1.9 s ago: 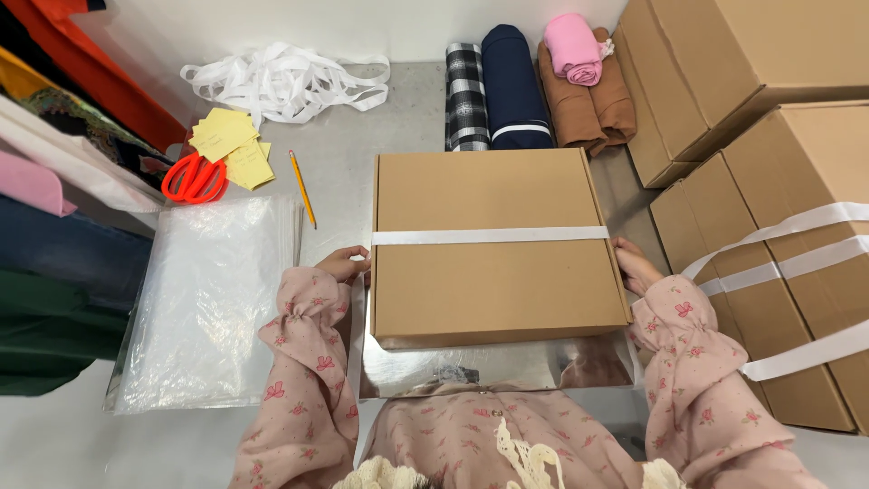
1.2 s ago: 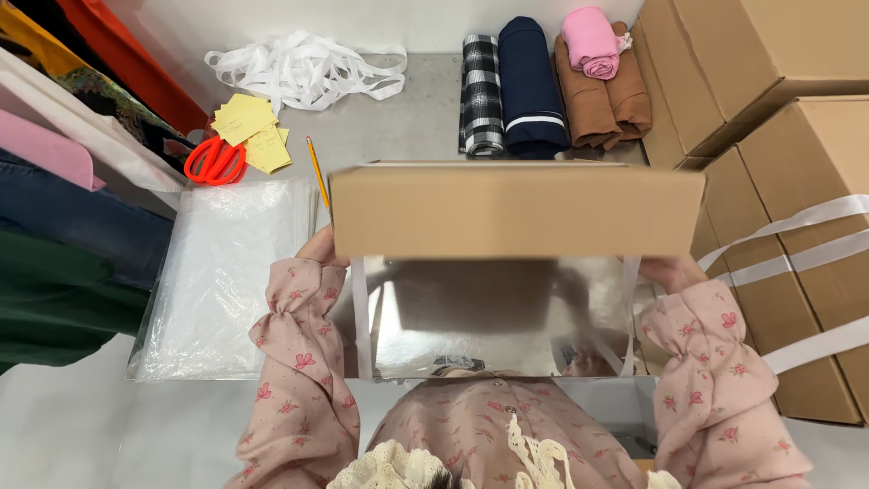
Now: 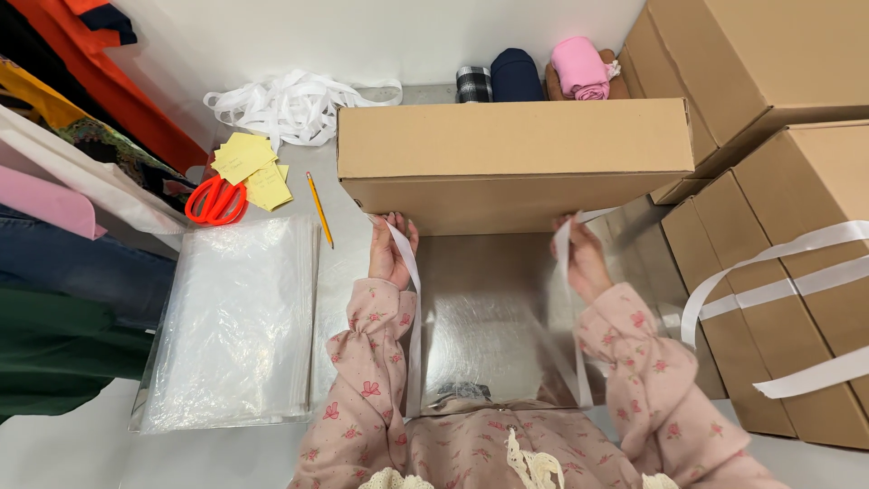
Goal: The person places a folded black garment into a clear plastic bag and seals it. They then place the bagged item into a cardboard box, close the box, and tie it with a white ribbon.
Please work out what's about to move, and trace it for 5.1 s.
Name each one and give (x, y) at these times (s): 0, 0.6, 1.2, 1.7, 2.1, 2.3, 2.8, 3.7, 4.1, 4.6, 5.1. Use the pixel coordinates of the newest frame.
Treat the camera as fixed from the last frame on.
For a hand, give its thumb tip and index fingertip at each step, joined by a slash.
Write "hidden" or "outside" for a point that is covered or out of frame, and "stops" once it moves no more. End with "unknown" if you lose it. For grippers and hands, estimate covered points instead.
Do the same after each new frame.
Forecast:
flat brown cardboard box: (513, 166) (516, 168) (515, 166) (505, 170) (512, 170) (514, 169) (511, 156) (504, 132) stops
long white ribbon: (411, 265) (464, 244) (500, 235) (495, 241) (503, 239) (506, 236) (503, 227) (494, 209) (501, 206) (501, 197) (497, 190)
left hand: (376, 218)/(385, 216) (456, 225)/(458, 222) (496, 222)/(503, 219) (498, 230)/(503, 232) (500, 233)/(505, 235) (503, 230)/(507, 235) (502, 222)/(507, 225) (499, 183)/(500, 190) (498, 183)/(500, 193) (493, 179)/(498, 181) (498, 184)/(496, 189)
right hand: (572, 217)/(568, 216) (551, 214)/(544, 212) (545, 210)/(538, 211) (540, 212)/(533, 213) (516, 217)/(509, 220) (517, 218)/(512, 221) (514, 207)/(509, 213) (485, 227)/(498, 209) (492, 215)/(492, 217) (610, 237)/(618, 224) (505, 192)/(506, 188)

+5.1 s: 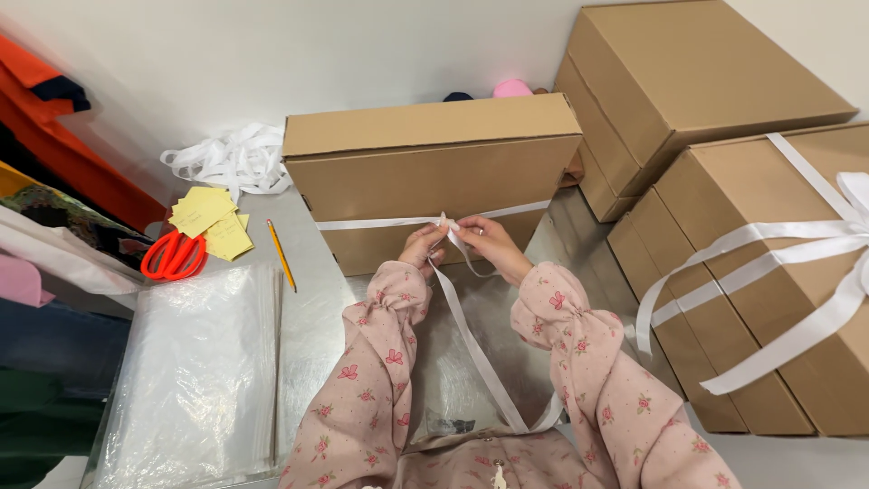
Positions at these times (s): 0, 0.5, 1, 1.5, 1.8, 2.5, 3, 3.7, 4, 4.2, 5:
long white ribbon: (448, 227) (454, 227) (445, 226) (451, 224) (451, 224) (454, 221) (442, 218) (463, 210) (464, 210) (460, 215) (458, 215)
left hand: (449, 220)/(448, 225) (451, 221)/(447, 228) (435, 214)/(440, 231) (448, 266)/(440, 224) (446, 261)/(443, 237) (457, 247)/(448, 233) (435, 217)/(442, 225) (455, 167)/(463, 166) (444, 121)/(454, 121) (446, 108)/(456, 112) (452, 95)/(461, 96)
right hand: (454, 228)/(456, 224) (459, 227)/(459, 231) (464, 220)/(462, 223) (464, 218)/(463, 221) (461, 216)/(461, 219) (465, 212)/(464, 217) (464, 213)/(463, 216) (444, 232)/(447, 234) (444, 242)/(448, 245) (441, 248)/(445, 249) (451, 252)/(450, 247)

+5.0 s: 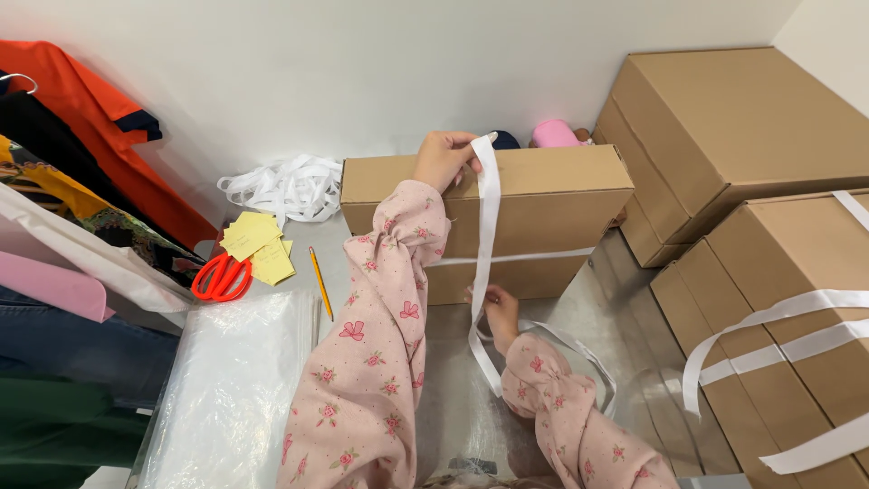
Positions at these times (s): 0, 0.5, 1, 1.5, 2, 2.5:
flat brown cardboard box: (485, 220) (485, 220) (487, 223) (488, 226) (493, 232) (472, 174)
long white ribbon: (483, 258) (483, 257) (482, 259) (485, 264) (497, 273) (458, 227)
left hand: (483, 145)/(492, 146) (492, 145)/(501, 142) (489, 162)/(498, 152) (493, 189)/(490, 151) (512, 248)/(498, 177) (416, 181)/(384, 115)
right hand: (475, 292)/(474, 287) (478, 301)/(478, 291) (479, 300)/(477, 291) (484, 304)/(480, 296) (479, 304)/(474, 298) (524, 286)/(508, 276)

